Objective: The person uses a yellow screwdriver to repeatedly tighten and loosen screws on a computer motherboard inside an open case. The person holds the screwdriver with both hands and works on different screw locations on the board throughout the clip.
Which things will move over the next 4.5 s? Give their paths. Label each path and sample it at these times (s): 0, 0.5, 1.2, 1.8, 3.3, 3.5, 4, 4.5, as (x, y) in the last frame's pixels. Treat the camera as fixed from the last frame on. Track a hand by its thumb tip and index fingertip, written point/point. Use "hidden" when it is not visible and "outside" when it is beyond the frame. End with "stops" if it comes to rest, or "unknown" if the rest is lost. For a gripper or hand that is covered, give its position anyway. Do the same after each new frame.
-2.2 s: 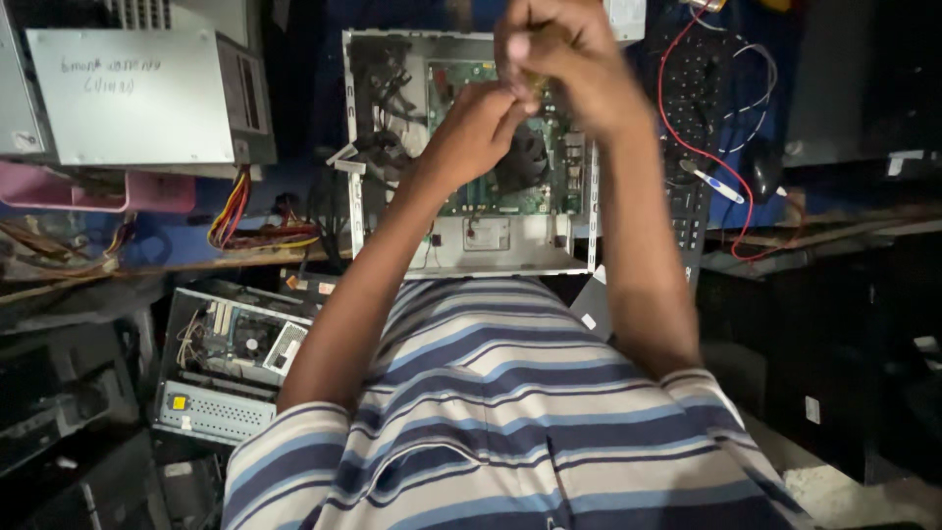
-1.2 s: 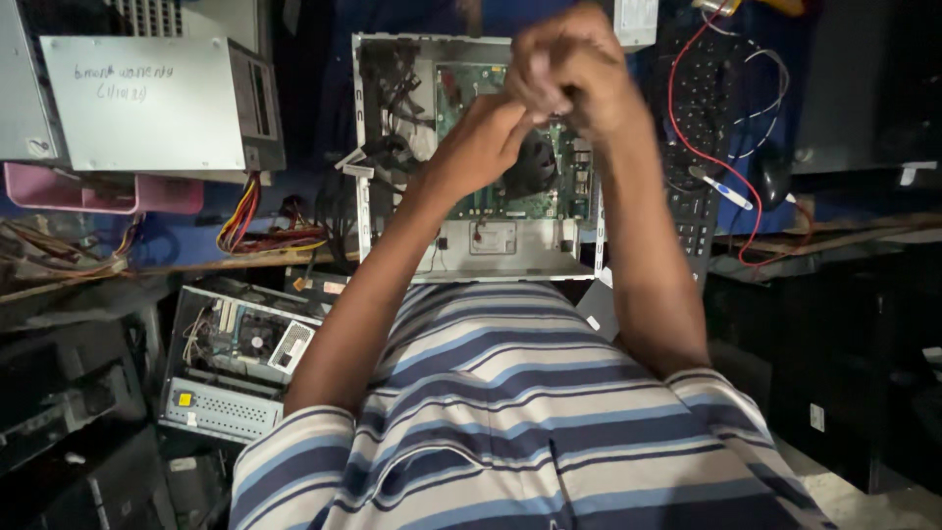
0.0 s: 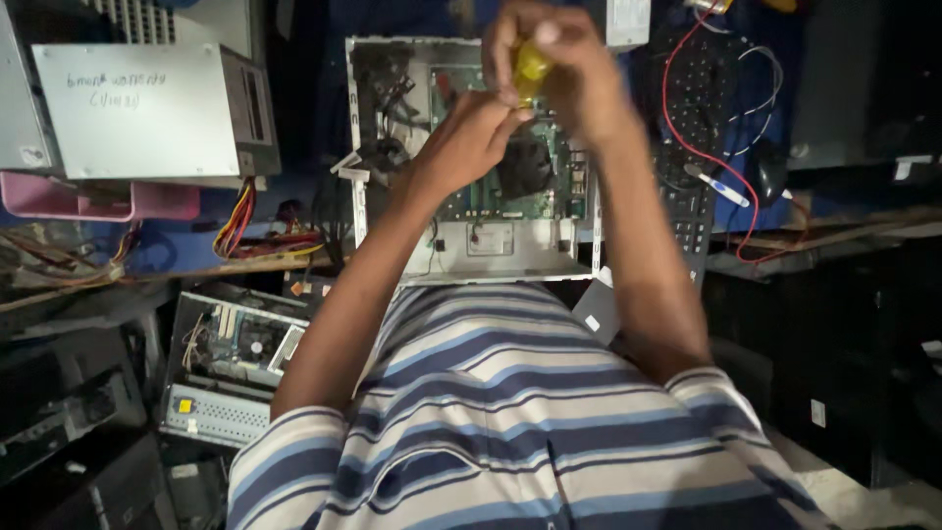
yellow screwdriver: (528, 79) (562, 81) (556, 100) (524, 94) (541, 97) (542, 95) (540, 85) (551, 101)
left hand: (524, 117)/(521, 116) (525, 132)/(528, 117) (532, 138)/(535, 120) (522, 123)/(528, 117) (528, 125)/(536, 118) (524, 127)/(526, 119) (528, 120)/(532, 116) (529, 130)/(539, 110)
right hand: (533, 31)/(505, 67) (550, 60)/(537, 71) (567, 80)/(542, 83) (529, 64)/(527, 96) (542, 60)/(560, 96) (547, 33)/(548, 91) (544, 44)/(540, 87) (588, 53)/(551, 82)

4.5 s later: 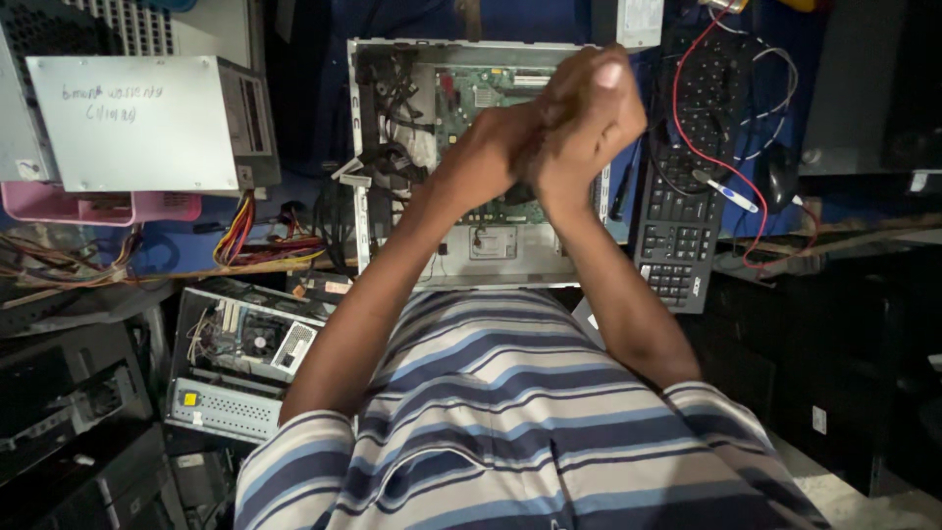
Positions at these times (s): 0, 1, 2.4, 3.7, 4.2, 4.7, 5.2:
yellow screwdriver: (559, 115) (561, 107) (560, 106) (549, 104) (538, 108) stops
left hand: (535, 140)/(546, 120) (535, 138)/(546, 126) (531, 146)/(533, 137) (529, 133)/(534, 118) (535, 133)/(540, 127) (525, 142)/(527, 133) (523, 142)/(523, 135)
right hand: (600, 73)/(560, 98) (566, 69)/(551, 96) (540, 63)/(533, 95) (567, 46)/(554, 83) (545, 101)/(535, 118) (529, 60)/(527, 91) (537, 60)/(534, 106)

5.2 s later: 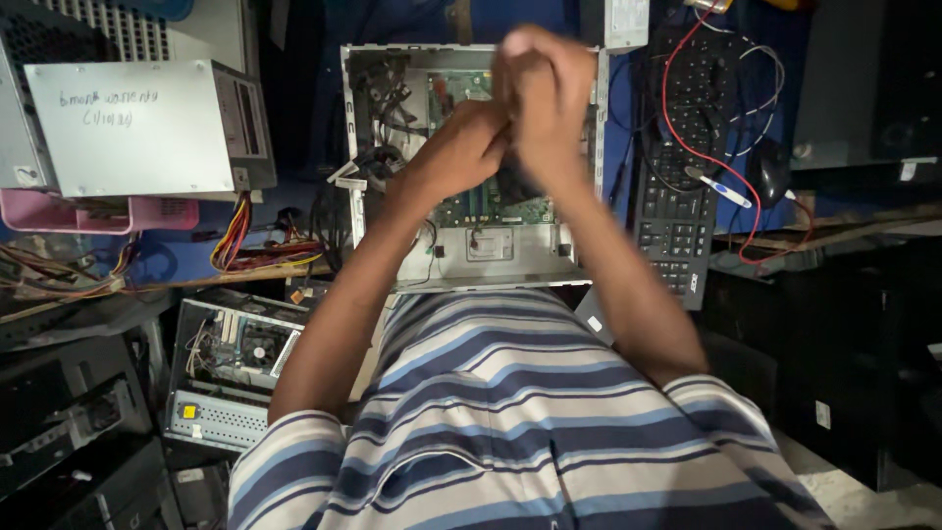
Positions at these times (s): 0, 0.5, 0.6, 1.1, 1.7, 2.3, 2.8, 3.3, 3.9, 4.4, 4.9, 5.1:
yellow screwdriver: (520, 106) (526, 104) (530, 108) (523, 98) (529, 91) (541, 103) (543, 109) (538, 113) (551, 104) (534, 116) (551, 105) (535, 117)
left hand: (513, 139)/(514, 132) (521, 132)/(529, 130) (522, 131)/(530, 127) (521, 131)/(519, 128) (515, 134)/(514, 126) (518, 135)/(528, 118) (534, 134)/(542, 130) (528, 131)/(533, 120) (537, 135)/(543, 126) (532, 134)/(537, 131) (531, 140)/(537, 131) (525, 141)/(532, 134)
right hand: (522, 52)/(521, 100) (515, 95)/(529, 113) (507, 88)/(536, 114) (507, 60)/(507, 87) (514, 38)/(512, 75) (570, 39)/(548, 86) (545, 89)/(562, 114) (559, 55)/(552, 68) (538, 116)/(566, 88) (574, 122)/(543, 94) (534, 134)/(541, 81) (563, 111)/(558, 92)

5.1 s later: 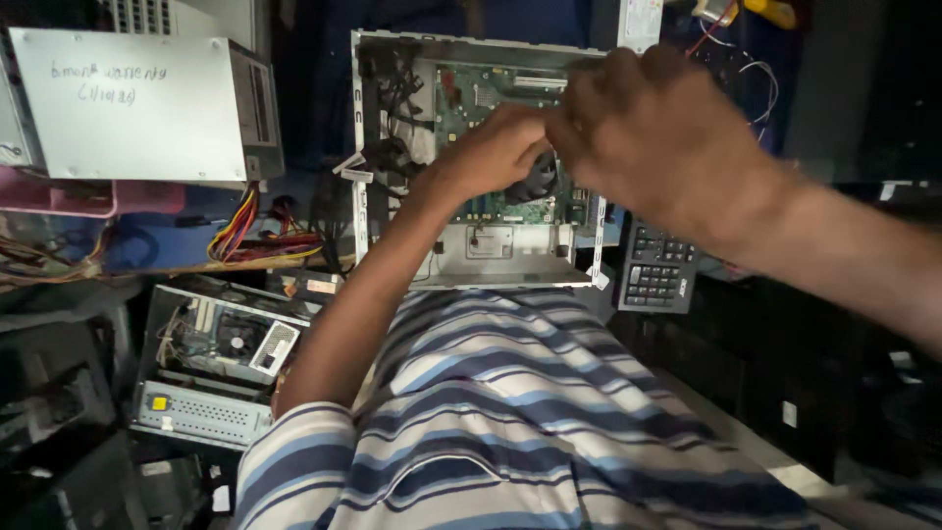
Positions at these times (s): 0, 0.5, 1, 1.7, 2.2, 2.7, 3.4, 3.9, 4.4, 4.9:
yellow screwdriver: (567, 124) (584, 126) (572, 122) (593, 140) (611, 219) (615, 215) (609, 214) (574, 222) (584, 210) (580, 206)
left hand: (548, 145)/(556, 139) (555, 142)/(572, 133) (561, 139)/(587, 110) (521, 159)/(526, 139) (473, 234)/(482, 225) (471, 233)/(479, 226) (471, 233)/(480, 226) (471, 197)/(476, 189) (567, 224)/(584, 207) (572, 221)/(573, 212)
right hand: (606, 122)/(604, 103) (607, 146)/(641, 131) (607, 118)/(603, 95) (682, 168)/(679, 145) (700, 232)/(676, 213) (680, 225)/(678, 214) (672, 218)/(659, 212) (631, 220)/(614, 214) (618, 230)/(599, 188) (619, 226)/(628, 217)

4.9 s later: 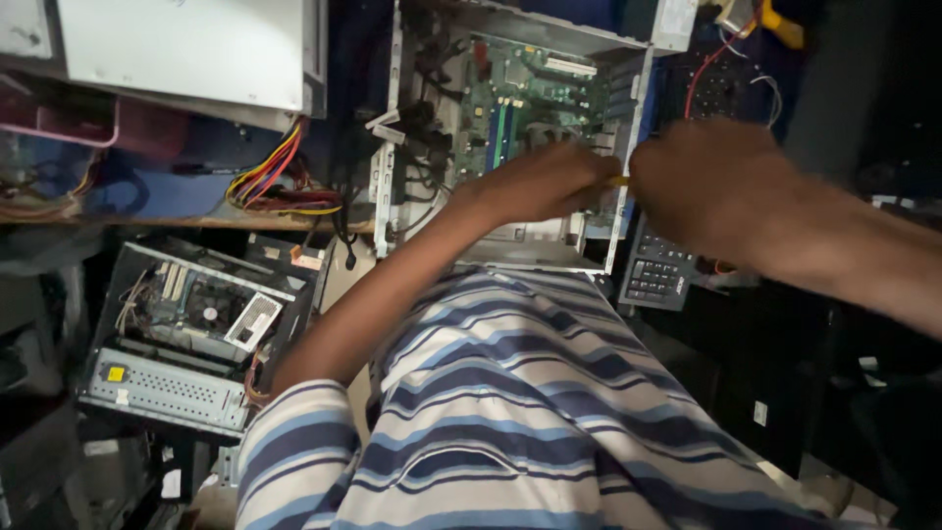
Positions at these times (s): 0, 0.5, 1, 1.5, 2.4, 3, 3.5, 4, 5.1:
yellow screwdriver: (618, 181) (613, 194) (629, 171) (609, 157) (617, 187) (627, 177) (639, 157) (630, 165) (622, 167)
left hand: (606, 196)/(606, 189) (588, 196)/(616, 194) (602, 189)/(603, 193) (592, 186)/(594, 183) (576, 188)/(581, 190) (590, 187)/(597, 184) (591, 186)/(593, 186) (580, 191)/(586, 193) (570, 184)/(579, 171)
right hand: (662, 202)/(667, 195) (665, 213)/(616, 172) (644, 194)/(619, 143) (650, 143)/(628, 165) (686, 160)/(635, 169) (690, 142)/(646, 167) (682, 173)/(650, 195) (673, 175)/(636, 176) (664, 126)/(624, 155)

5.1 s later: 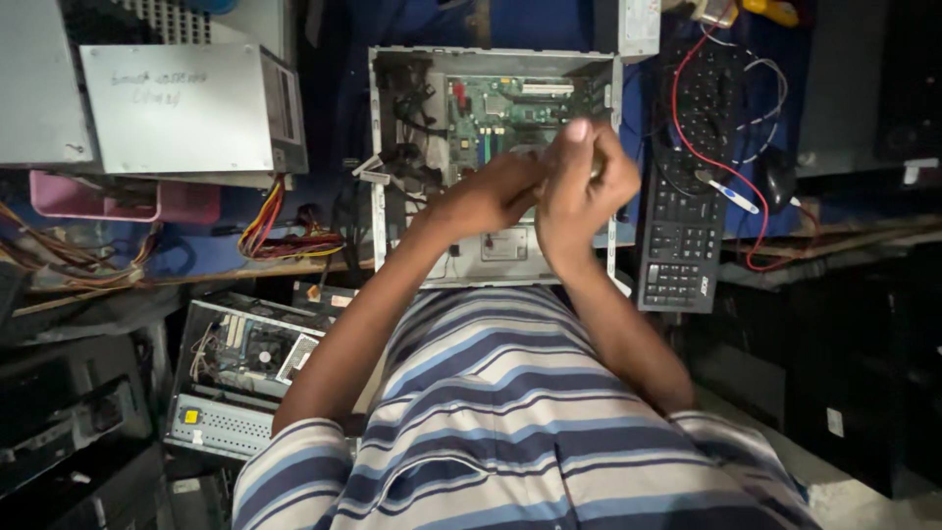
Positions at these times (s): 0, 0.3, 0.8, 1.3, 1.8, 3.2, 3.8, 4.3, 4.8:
yellow screwdriver: (577, 174) (573, 164) (569, 172) (589, 178) (588, 176) (584, 155) (578, 168) (566, 176) (572, 184)
left hand: (541, 197)/(549, 183) (554, 197)/(560, 192) (544, 194)/(555, 188) (554, 199)/(561, 199) (552, 200)/(559, 198) (556, 196)/(563, 194) (553, 199)/(559, 195) (545, 199)/(550, 197) (550, 200)/(559, 189)
right hand: (586, 130)/(566, 162) (573, 172)/(569, 190) (576, 132)/(562, 157) (619, 150)/(591, 183) (595, 196)/(601, 213) (589, 164)/(595, 186) (598, 170)/(589, 197) (574, 149)/(555, 173) (614, 141)/(583, 164)

